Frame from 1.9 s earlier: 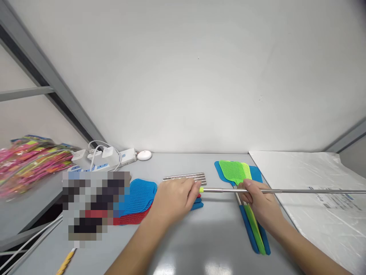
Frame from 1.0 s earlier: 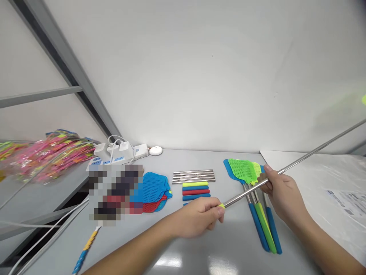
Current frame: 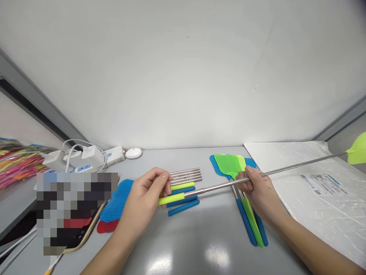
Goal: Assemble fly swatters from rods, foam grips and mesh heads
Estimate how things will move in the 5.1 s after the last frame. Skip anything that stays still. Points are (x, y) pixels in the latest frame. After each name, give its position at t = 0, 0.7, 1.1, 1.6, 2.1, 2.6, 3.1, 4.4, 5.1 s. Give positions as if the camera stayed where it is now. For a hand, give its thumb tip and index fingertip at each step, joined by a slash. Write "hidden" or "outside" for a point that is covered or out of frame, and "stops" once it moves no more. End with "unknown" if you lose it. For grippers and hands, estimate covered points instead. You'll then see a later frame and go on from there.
lime-yellow telescopic fly swatter: (263, 174) (275, 174) (262, 172) (263, 180) (269, 192) (247, 179) (258, 181) (229, 183) (252, 175)
left hand: (168, 172)/(171, 183) (211, 205)/(209, 220) (173, 184)/(163, 199) (174, 176)/(171, 192) (202, 198)/(193, 218) (194, 191)/(186, 208) (193, 197)/(186, 211) (195, 193)/(194, 207) (238, 237)/(238, 244)
right hand: (246, 167)/(252, 188) (231, 186)/(244, 204) (246, 166)/(255, 185) (237, 179)/(245, 195) (228, 200)/(241, 214) (269, 157)/(249, 165) (289, 156)/(261, 145) (245, 170)/(243, 180) (266, 145)/(264, 153)

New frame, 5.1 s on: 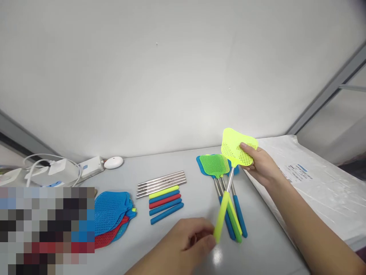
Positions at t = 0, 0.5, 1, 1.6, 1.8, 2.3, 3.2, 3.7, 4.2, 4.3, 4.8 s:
lime-yellow telescopic fly swatter: (232, 173) (234, 179) (230, 181) (230, 180) (230, 179) (228, 179) stops
left hand: (215, 236)/(218, 243) (247, 251)/(235, 212) (244, 248)/(234, 203) (258, 256)/(250, 213) (257, 244)/(249, 211) (257, 239)/(247, 204) (254, 241)/(243, 204) (254, 239)/(243, 205) (251, 238)/(243, 204) (251, 238)/(243, 203) (248, 239)/(242, 204)
right hand: (240, 144)/(239, 151) (233, 151)/(232, 158) (228, 155)/(230, 152) (229, 157)/(229, 152) (227, 157)/(226, 153) (222, 159)/(221, 157) (223, 160)/(221, 157) (223, 160)/(221, 158) (221, 160)/(219, 157) stops

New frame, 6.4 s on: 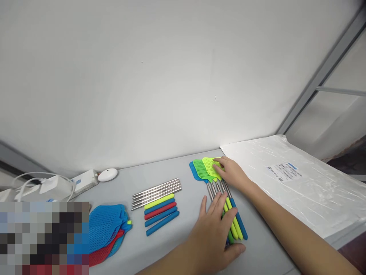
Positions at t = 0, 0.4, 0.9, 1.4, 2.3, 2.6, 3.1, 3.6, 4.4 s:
blue foam grip: (163, 223) (164, 225) (165, 227) (174, 245) (187, 232) (190, 232) (187, 230) (190, 232) (189, 226)
telescopic metal rod: (156, 186) (156, 186) (156, 186) (155, 188) (228, 179) (222, 185) (221, 191) (213, 186) (207, 191)
left hand: (249, 252)/(240, 212) (190, 233)/(190, 215) (160, 236)/(154, 234) (169, 258)/(165, 250) (201, 222)/(197, 230) (202, 223)/(198, 234) (201, 223)/(192, 235) (203, 226)/(193, 238) (201, 219)/(195, 232)
right hand: (215, 164)/(213, 160) (210, 171)/(208, 171) (154, 191)/(155, 193) (153, 188)/(154, 190) (228, 167)/(227, 177) (224, 176)/(220, 183) (219, 186)/(217, 192) (209, 181)/(209, 186) (202, 198)/(200, 199)

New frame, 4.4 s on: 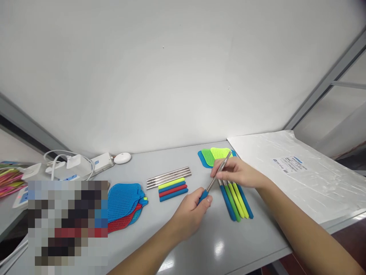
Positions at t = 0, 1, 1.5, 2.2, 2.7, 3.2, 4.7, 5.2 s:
blue foam grip: (200, 202) hidden hidden (195, 204) (196, 201) (195, 202) (207, 189) (212, 177)
telescopic metal rod: (217, 173) (204, 184) (199, 192) (195, 183) (194, 177) (183, 182) (191, 191) (193, 171)
blue mesh swatter head: (122, 201) (122, 201) (122, 201) (122, 201) (120, 207) (110, 216) (148, 203) (152, 163)
left hand: (211, 196)/(206, 207) (201, 187)/(207, 204) (194, 194)/(198, 210) (150, 177)/(158, 167) (131, 201)/(133, 188) (119, 191)/(122, 189) (160, 178)/(159, 179) (109, 161)/(144, 151)
right hand: (215, 176)/(212, 178) (194, 217)/(192, 218) (194, 219)/(195, 225) (191, 211)/(193, 221) (191, 211)/(196, 217) (191, 210)/(184, 204) (208, 192)/(198, 187) (212, 178)/(203, 169)

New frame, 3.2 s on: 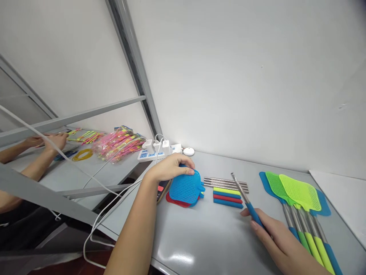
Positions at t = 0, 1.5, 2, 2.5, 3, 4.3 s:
blue foam grip: (257, 219) (275, 215) (287, 204) (272, 211) (271, 217) hidden
telescopic metal rod: (242, 192) (248, 204) (259, 186) (247, 189) (249, 189) (258, 205)
blue mesh swatter head: (185, 187) (210, 194) (221, 162) (214, 163) (221, 155) (225, 174)
left hand: (195, 173)/(195, 172) (225, 178)/(223, 178) (198, 149)/(215, 149) (233, 173)/(240, 176) (238, 167)/(246, 175) (258, 197)/(264, 202)
right hand: (251, 224)/(241, 214) (275, 218)/(261, 206) (286, 206)/(276, 191) (267, 212)/(257, 198) (267, 206)/(256, 215) (260, 211)/(259, 227)

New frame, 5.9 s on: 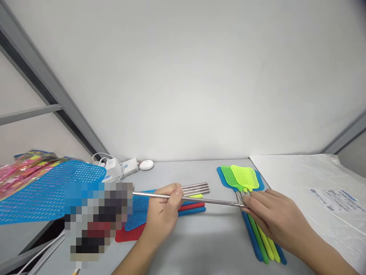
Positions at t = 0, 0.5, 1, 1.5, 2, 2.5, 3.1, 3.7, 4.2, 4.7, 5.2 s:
blue foam grip: hidden (279, 214) (306, 209) (281, 213) (283, 198) (260, 212) (258, 193) (269, 184) (264, 188) (259, 194) (247, 207)
telescopic metal rod: (186, 199) (158, 224) (153, 201) (131, 214) (139, 204) (133, 216) (158, 190) (180, 186) (197, 193) (203, 195) (200, 203)
blue mesh swatter head: (51, 191) (7, 247) outside outside outside outside outside (52, 195) (97, 210) (133, 201) (138, 200)
left hand: (179, 186)/(172, 207) (214, 210)/(205, 237) (172, 188)/(162, 209) (200, 202)/(186, 225) (193, 194)/(184, 215) (208, 204)/(199, 225) (163, 175)/(160, 198) (121, 175)/(134, 193) (168, 185)/(187, 200) (147, 186)/(161, 190) (155, 190)/(174, 194)
right hand: (245, 205)/(247, 208) (224, 222)/(226, 216) (259, 207)/(271, 213) (231, 215)/(242, 217) (254, 198)/(264, 201) (234, 216)/(247, 215) (234, 193)/(246, 197) (247, 186)/(261, 188) (241, 193)/(257, 193) (237, 195)/(254, 196) (223, 210)/(240, 211)

